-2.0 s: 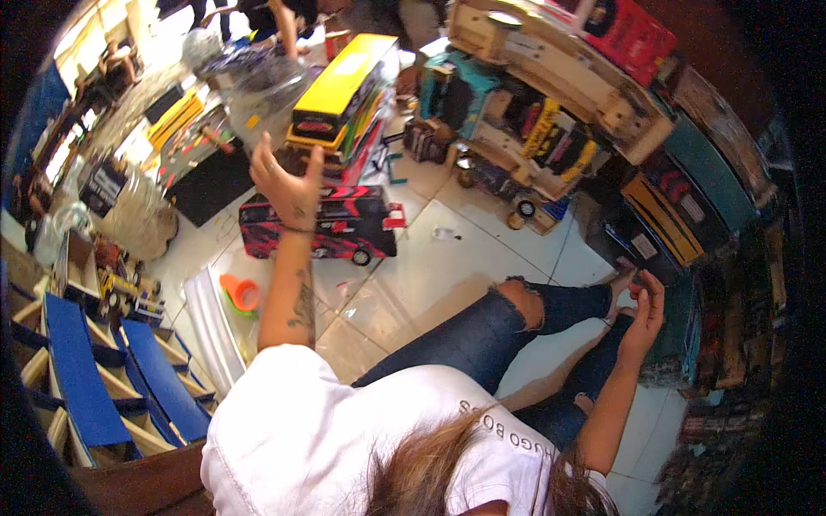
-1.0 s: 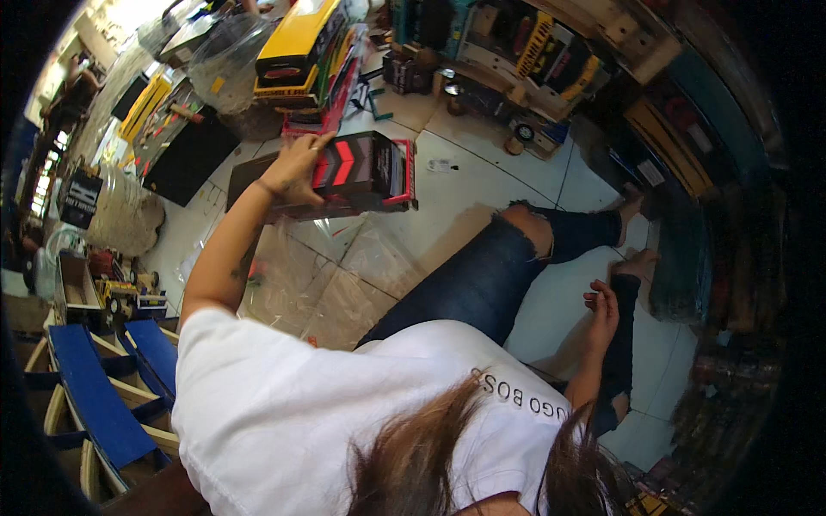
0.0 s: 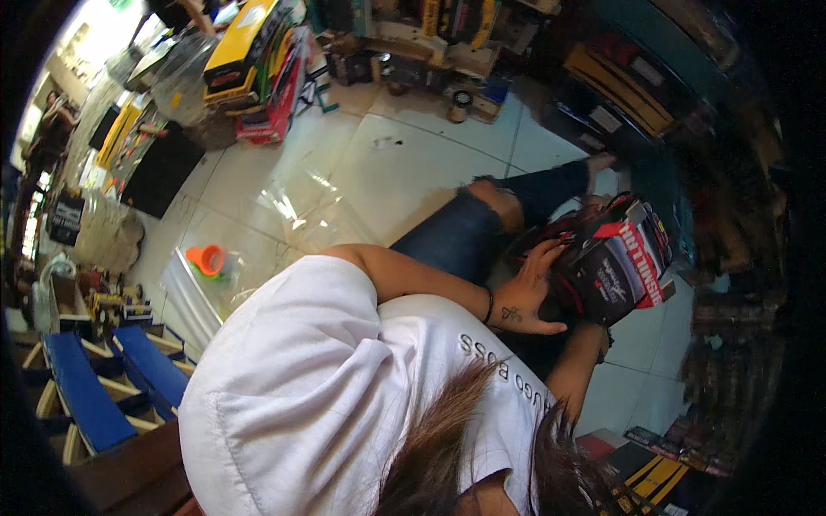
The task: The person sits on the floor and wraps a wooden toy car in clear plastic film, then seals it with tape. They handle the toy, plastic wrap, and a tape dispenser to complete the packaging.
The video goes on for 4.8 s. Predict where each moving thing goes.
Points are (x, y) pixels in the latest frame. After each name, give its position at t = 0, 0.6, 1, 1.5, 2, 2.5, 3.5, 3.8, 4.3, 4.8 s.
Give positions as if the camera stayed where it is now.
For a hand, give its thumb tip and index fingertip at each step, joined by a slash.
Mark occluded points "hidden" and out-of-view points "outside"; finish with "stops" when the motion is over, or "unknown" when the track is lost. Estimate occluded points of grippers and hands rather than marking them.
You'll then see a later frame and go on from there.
clear plastic bag: (307, 213) (292, 244) (344, 151) (426, 154) (425, 163) (534, 187) (645, 225) (664, 277) (672, 264) (679, 273)
left hand: (558, 328)/(560, 244) (259, 232)/(233, 228) (392, 145)/(380, 119) (399, 163)/(382, 145) (388, 130)/(381, 127) unknown
right hand: (633, 275)/(611, 247) (659, 339)/(667, 320) (413, 230)/(445, 176) (453, 185)/(442, 181) (480, 151)/(506, 107) unknown

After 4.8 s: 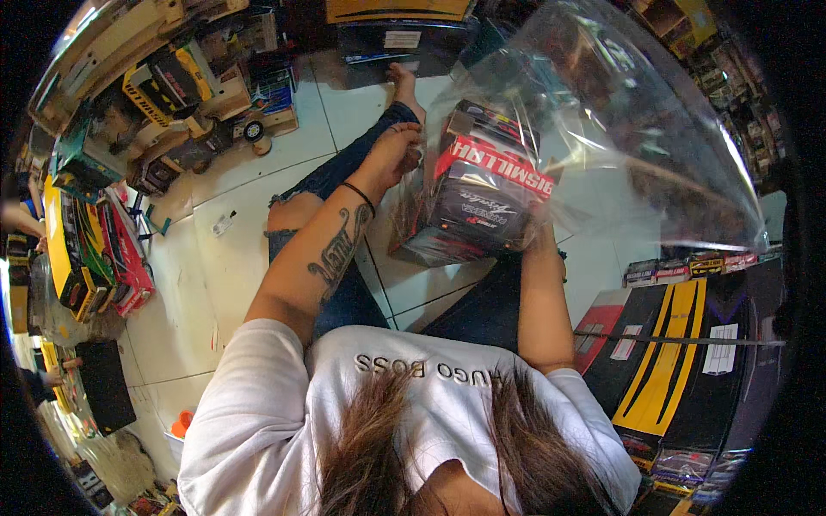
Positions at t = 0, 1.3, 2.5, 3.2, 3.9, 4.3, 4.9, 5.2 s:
red and black wooden toy bus: (478, 187) (476, 219) (389, 183) (431, 327) (446, 362) (473, 413) (456, 381) (452, 364)
clear plastic bag: (568, 142) (484, 175) (384, 163) (395, 289) (425, 295) (446, 323) (440, 322) (426, 302)
left hand: (418, 133)/(417, 124) (384, 195)/(391, 196) (421, 276)/(376, 220) (304, 419)/(324, 402) (344, 225)/(334, 197) (318, 295)/(310, 288) (300, 323)/(281, 307) (408, 290)/(409, 238)
right hand: (523, 172)/(501, 167) (488, 223)/(477, 220) (459, 151)/(447, 151) (369, 364)/(391, 343) (555, 244)/(552, 244) (590, 258)/(568, 229) (612, 280)/(612, 258) (579, 270)/(575, 253)

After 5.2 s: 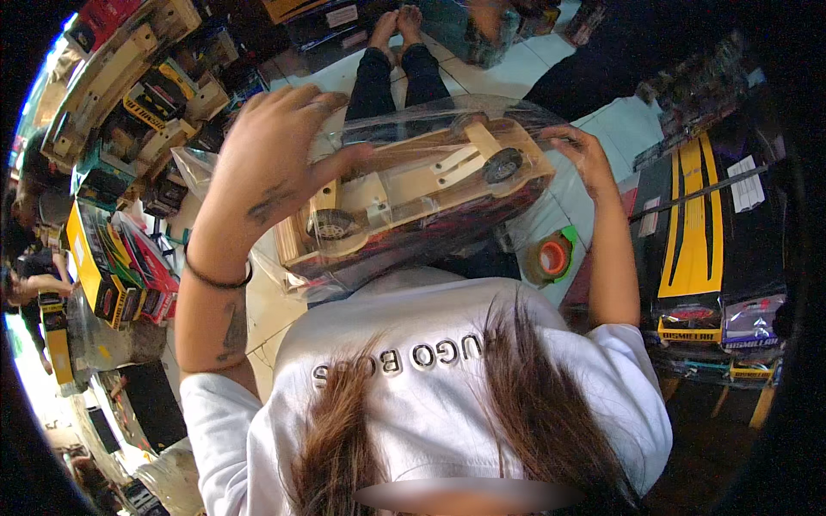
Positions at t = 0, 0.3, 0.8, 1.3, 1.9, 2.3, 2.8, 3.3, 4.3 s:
red and black wooden toy bus: (413, 203) (413, 200) (411, 196) (404, 189) (419, 190) (409, 191) (410, 188) (416, 181) (409, 177)
clear plastic bag: (400, 187) (402, 175) (393, 173) (407, 153) (420, 147) (401, 154) (404, 151) (407, 146) (408, 134)
left hand: (353, 145)/(341, 106) (376, 106)/(368, 95) (409, 91)/(390, 87) (409, 103)/(397, 98) (391, 75)/(387, 65) (377, 67)/(368, 61) (384, 79)/(376, 72) (397, 84)/(391, 82) (193, 158)/(178, 152)
right hand: (555, 136)/(548, 125) (581, 100)/(536, 125) (508, 166)/(476, 95) (510, 178)/(485, 119) (554, 202)/(543, 193) (568, 220)/(566, 197) (540, 223)/(540, 220) (551, 54)/(498, 84) (580, 71)/(571, 80)

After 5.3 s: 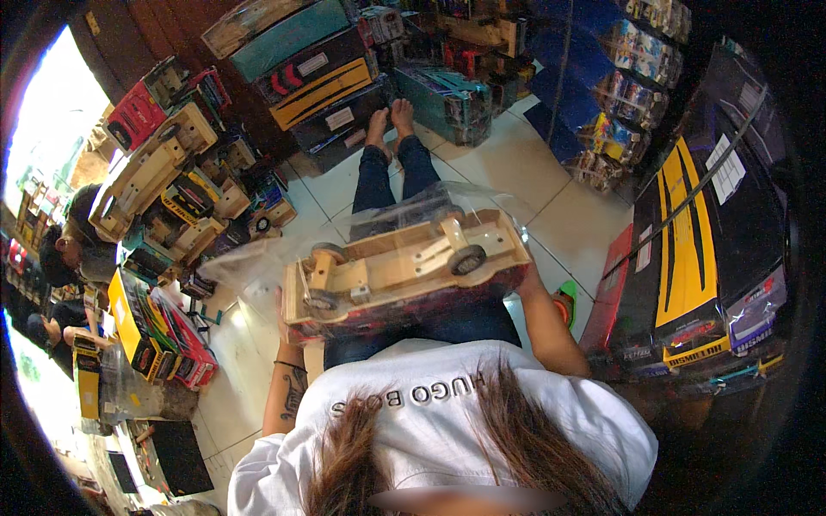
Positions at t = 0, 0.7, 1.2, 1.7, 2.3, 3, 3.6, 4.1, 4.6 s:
red and black wooden toy bus: (403, 275) (406, 272) (399, 272) (404, 273) (367, 257) (367, 257) (367, 257) (371, 250) (436, 204)
clear plastic bag: (385, 255) (388, 258) (391, 257) (394, 261) (385, 263) (371, 228) (374, 218) (376, 221) (441, 165)
left hand: (273, 287)/(298, 277) (273, 301)/(286, 293) (292, 334)/(287, 331) (322, 353)/(303, 345) (217, 304)/(226, 288) (214, 224)/(217, 239) (207, 202)/(213, 226) (197, 219)/(203, 230) (282, 216)/(247, 178)
right hand: (514, 230)/(494, 229) (531, 238)/(515, 237) (545, 223)/(526, 223) (526, 241)/(512, 238) (547, 169)/(515, 196) (557, 133)/(548, 148) (563, 138)/(553, 140) (568, 135)/(557, 131) outside

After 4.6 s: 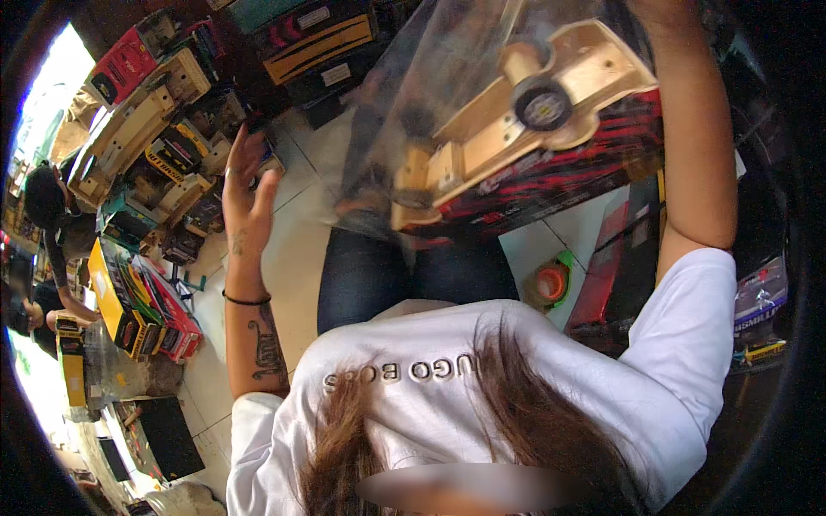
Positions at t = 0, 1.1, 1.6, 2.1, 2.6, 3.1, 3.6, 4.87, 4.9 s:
red and black wooden toy bus: (529, 139) (406, 195) (428, 187) (373, 196) (382, 202) (345, 215) (384, 162) (359, 179) (357, 176)
clear plastic bag: (497, 110) (368, 189) (384, 190) (351, 197) (355, 204) (323, 217) (367, 186) (349, 202) (349, 199)
left hand: (287, 164)/(247, 123) (281, 160)/(321, 146) (302, 173)/(331, 162) (260, 201)/(279, 189) (262, 225)/(260, 204) (253, 234)/(253, 217) (296, 209)/(315, 172) (444, 217)/(431, 155) (442, 220)/(422, 153)

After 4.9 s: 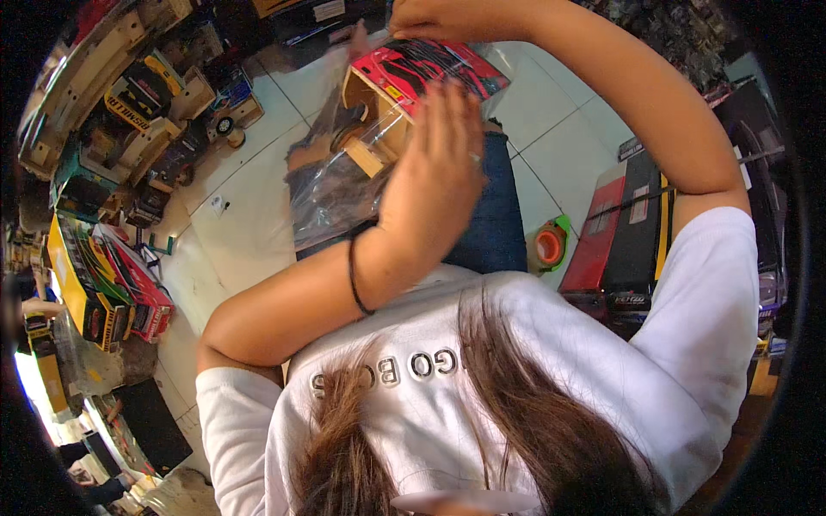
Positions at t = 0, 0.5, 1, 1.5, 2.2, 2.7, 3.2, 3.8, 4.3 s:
red and black wooden toy bus: (403, 116) (421, 95) (430, 92) (416, 103) (413, 94) (418, 104) (425, 102) (416, 101) (412, 120)
clear plastic bag: (368, 144) (339, 141) (331, 144) (337, 158) (335, 151) (408, 111) (423, 115) (390, 128) (397, 126)
left hand: (474, 177)/(467, 99) (468, 127)/(423, 62) (452, 107)/(432, 52) (458, 129)/(431, 68) (464, 128)/(447, 92) (439, 139)/(424, 96) (430, 116)/(413, 88) (448, 128)/(432, 85) (379, 173)/(376, 77)
right hand: (409, 37)/(419, 28) (430, 49)/(429, 42) (417, 43)/(433, 38) (432, 55)/(428, 48) (445, 69)/(426, 55) (417, 54)/(418, 45) (432, 72)/(432, 62) (437, 76)/(433, 63) (423, 48)/(409, 35)

